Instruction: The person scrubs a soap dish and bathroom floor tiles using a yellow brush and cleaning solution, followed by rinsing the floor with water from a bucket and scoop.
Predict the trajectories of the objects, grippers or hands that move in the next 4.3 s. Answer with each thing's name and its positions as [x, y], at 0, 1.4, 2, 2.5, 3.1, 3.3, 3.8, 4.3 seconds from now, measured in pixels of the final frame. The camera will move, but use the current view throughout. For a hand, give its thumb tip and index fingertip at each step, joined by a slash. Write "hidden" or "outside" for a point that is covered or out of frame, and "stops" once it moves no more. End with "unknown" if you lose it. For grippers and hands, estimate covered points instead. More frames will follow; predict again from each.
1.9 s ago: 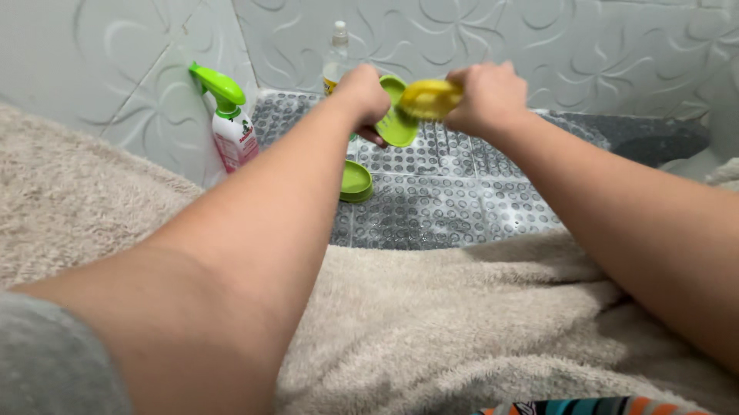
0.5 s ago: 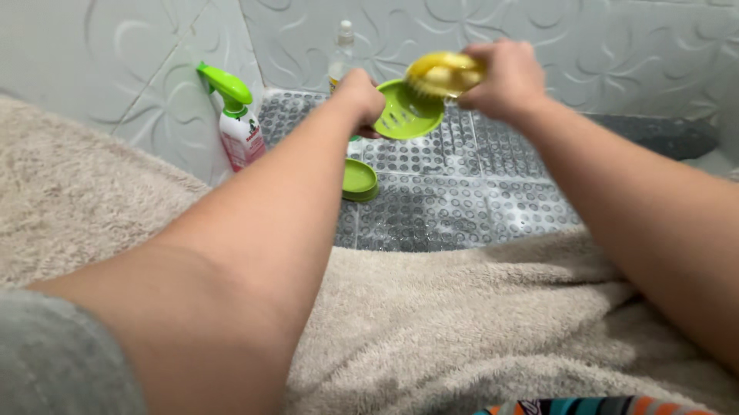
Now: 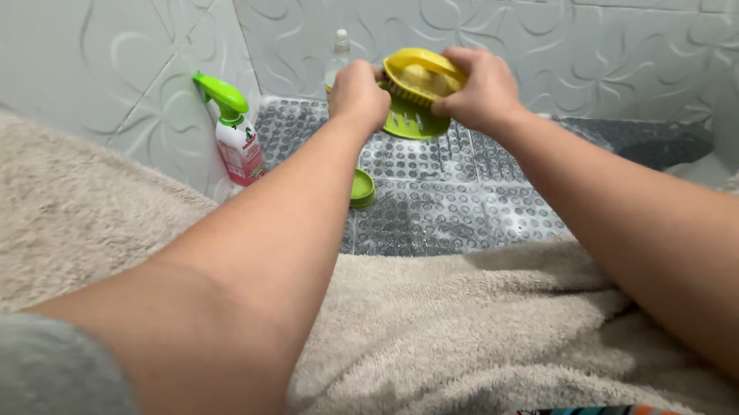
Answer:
green slotted soap dish tray: [412, 113] [398, 97] [370, 84] [375, 83] [401, 98] [403, 105] [391, 92] [393, 95]
yellow scrub brush: [424, 77] [422, 95] [416, 111] [421, 93] [417, 80] [411, 85] [433, 80] [432, 74]
left hand: [377, 93]/[387, 73] [380, 104]/[378, 73] [360, 88]/[345, 69] [362, 82]/[352, 71] [367, 51]/[386, 69] [365, 54]/[400, 84] [368, 85]/[368, 65] [372, 88]/[386, 73]
right hand: [439, 110]/[442, 65] [445, 121]/[423, 92] [433, 137]/[434, 105] [429, 125]/[439, 87] [430, 115]/[437, 70] [424, 115]/[427, 68] [450, 106]/[451, 58] [445, 109]/[445, 60]

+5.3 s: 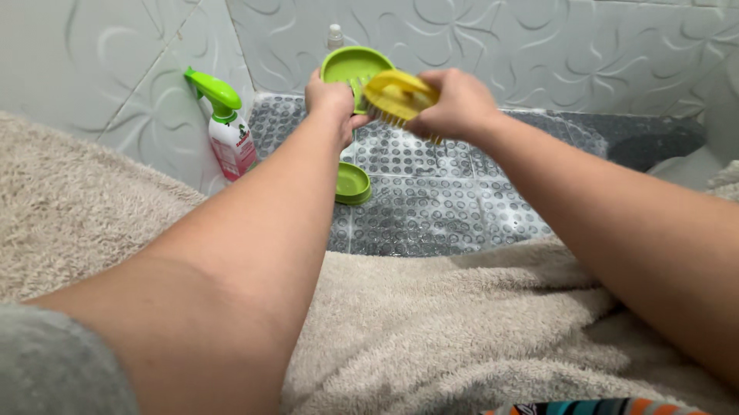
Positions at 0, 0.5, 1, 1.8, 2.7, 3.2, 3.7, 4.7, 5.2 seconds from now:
green slotted soap dish tray: [356, 78] [377, 91] [405, 117] [403, 123] [397, 112] [397, 116] [397, 100] [401, 83] [393, 94]
yellow scrub brush: [402, 100] [422, 108] [421, 95] [431, 84] [424, 93] [420, 97] [448, 62] [457, 67] [444, 65]
left hand: [337, 80]/[339, 61] [357, 72]/[377, 83] [390, 118]/[397, 101] [386, 119]/[397, 122] [379, 114]/[385, 94] [379, 117]/[392, 104] [353, 59]/[391, 89] [371, 63]/[384, 60] [383, 74]/[379, 55]
right hand: [415, 132]/[414, 88] [434, 135]/[428, 96] [439, 119]/[435, 76] [447, 112]/[444, 68] [438, 117]/[438, 69] [438, 118]/[434, 75] [450, 73]/[437, 72] [450, 96]/[462, 60] [445, 90]/[451, 50]

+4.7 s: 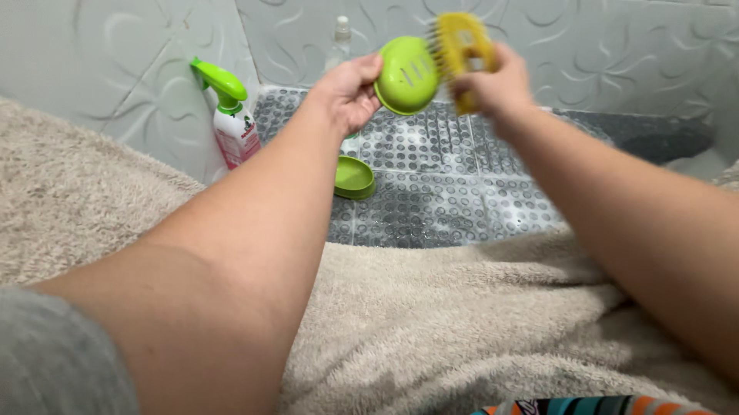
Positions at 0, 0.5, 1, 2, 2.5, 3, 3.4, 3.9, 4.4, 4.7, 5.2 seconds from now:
green slotted soap dish tray: [405, 76] [397, 87] [397, 84] [405, 74] [398, 91] [402, 71] [395, 90] [398, 85] [396, 96] [403, 94] [381, 66]
yellow scrub brush: [463, 60] [450, 57] [448, 56] [461, 51] [451, 38] [461, 45] [421, 52] [450, 45] [414, 50] [425, 42] [450, 79]
left hand: [376, 55]/[389, 52] [388, 66]/[384, 47] [390, 63]/[382, 36] [408, 80]/[406, 51] [400, 99]/[404, 73] [414, 87]/[404, 57] [401, 97]/[400, 69] [402, 92]/[394, 54] [401, 103]/[388, 73] [405, 94]/[399, 60] [370, 47]/[373, 51]
right hand: [456, 89]/[468, 53] [451, 84]/[458, 42] [450, 83]/[454, 44] [475, 72]/[454, 43] [455, 75]/[455, 34] [471, 58]/[449, 44] [442, 88]/[423, 54] [454, 79]/[461, 34] [434, 83]/[442, 34] [442, 79]/[447, 34] [446, 109]/[446, 87]

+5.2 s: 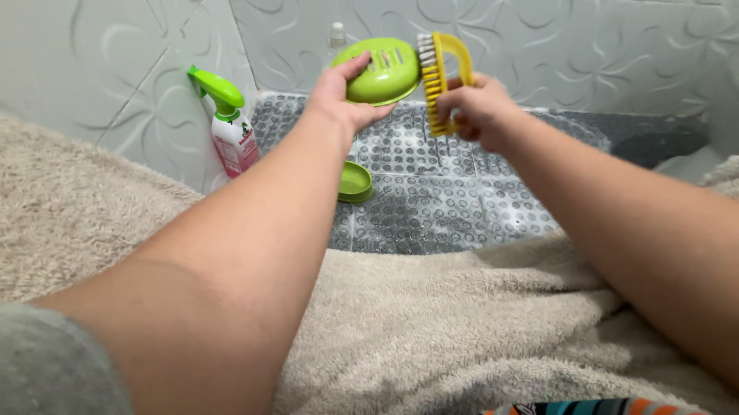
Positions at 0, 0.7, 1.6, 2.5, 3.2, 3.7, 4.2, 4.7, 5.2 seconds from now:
green slotted soap dish tray: [376, 71] [388, 76] [397, 65] [393, 86] [391, 71] [385, 99] [379, 92] [380, 103] [389, 65]
yellow scrub brush: [445, 83] [415, 60] [469, 67] [408, 45] [459, 74] [439, 55] [434, 39] [416, 52] [451, 75]
left hand: [365, 53]/[369, 57] [373, 69]/[388, 60] [371, 68]/[385, 56] [396, 100]/[387, 72] [402, 81]/[381, 76] [389, 116]/[388, 90] [386, 103]/[393, 69] [387, 113]/[380, 80] [395, 71]/[394, 51]
right hand: [442, 112]/[441, 90] [429, 97]/[445, 54] [470, 95]/[460, 82] [432, 74]/[431, 17] [465, 103]/[452, 90] [457, 88]/[433, 54] [446, 78]/[449, 26] [439, 81]/[440, 26] [449, 102]/[442, 73]

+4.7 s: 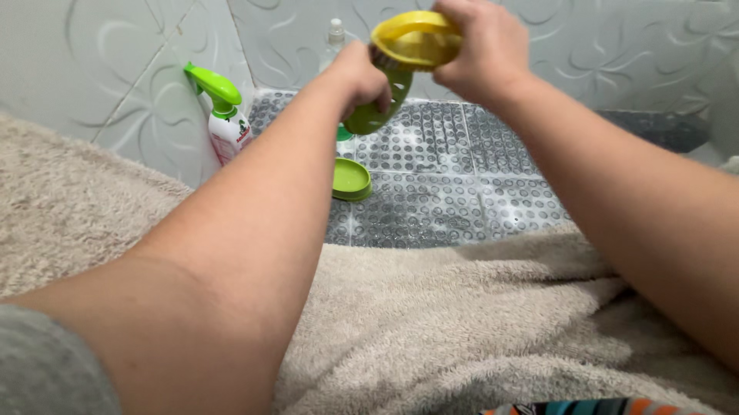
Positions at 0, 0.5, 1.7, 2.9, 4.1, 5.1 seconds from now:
green slotted soap dish tray: [380, 96] [390, 56] [402, 66] [398, 69] [388, 73] [385, 81]
yellow scrub brush: [417, 43] [453, 67] [490, 34] [449, 55] [443, 53] [423, 52]
left hand: [387, 106]/[381, 72] [395, 62]/[395, 42] [397, 80]/[395, 38] [371, 37]/[391, 50] [348, 57]/[369, 60] [368, 67]/[395, 95]
right hand: [440, 73]/[442, 16] [450, 95]/[443, 65] [485, 62]/[482, 24] [449, 90]/[455, 43] [444, 90]/[456, 45] [448, 87]/[424, 48]

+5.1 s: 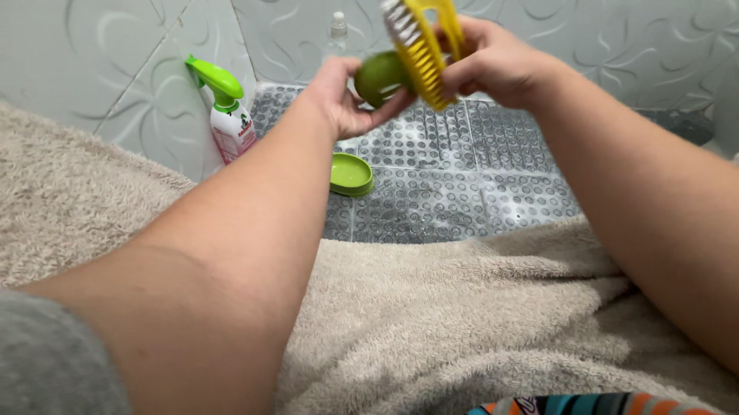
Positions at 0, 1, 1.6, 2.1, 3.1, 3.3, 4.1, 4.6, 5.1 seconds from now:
green slotted soap dish tray: [386, 77] [391, 86] [378, 92] [375, 69] [380, 115] [347, 153] hidden hidden hidden
yellow scrub brush: [424, 47] [445, 35] [429, 37] [477, 46] [412, 113] [439, 112] [440, 137] [463, 99] [480, 103]
left hand: [369, 63]/[395, 91] [374, 106]/[388, 111] [376, 84]/[383, 107] [373, 94]/[365, 60] [368, 118]/[382, 97] [338, 138]/[335, 133] [340, 161]/[345, 165] [432, 118]/[432, 127] [475, 85]/[474, 104]
right hand: [449, 83]/[425, 43] [451, 72]/[446, 12] [451, 79]/[440, 29] [480, 75]/[490, 30] [430, 137]/[427, 92] [435, 128]/[447, 101] [432, 141]/[442, 135] [459, 85]/[458, 96] [477, 133]/[496, 96]

